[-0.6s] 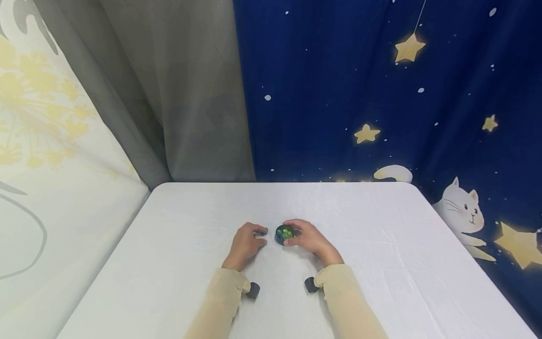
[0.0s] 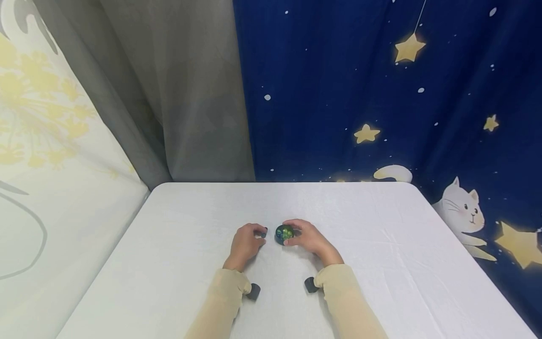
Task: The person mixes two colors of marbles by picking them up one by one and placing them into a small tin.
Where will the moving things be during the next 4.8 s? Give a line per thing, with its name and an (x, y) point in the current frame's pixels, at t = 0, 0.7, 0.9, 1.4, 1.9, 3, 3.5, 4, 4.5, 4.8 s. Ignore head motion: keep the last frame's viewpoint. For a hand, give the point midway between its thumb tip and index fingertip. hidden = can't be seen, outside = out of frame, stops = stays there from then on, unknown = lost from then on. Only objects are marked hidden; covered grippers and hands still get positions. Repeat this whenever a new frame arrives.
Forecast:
teal glass marble: (263, 235) (266, 236) (269, 234) (272, 233) (278, 232) hidden hidden hidden hidden hidden
left hand: (260, 237) (263, 238) (265, 236) (268, 235) (272, 235) (265, 232) (265, 235) (264, 234) stops

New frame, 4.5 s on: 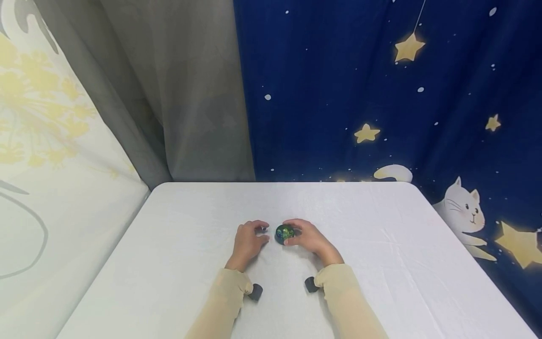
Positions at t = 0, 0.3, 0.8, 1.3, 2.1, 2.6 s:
dark blue glass marble: (264, 231) (265, 230) (270, 229) (277, 231) (279, 231) hidden

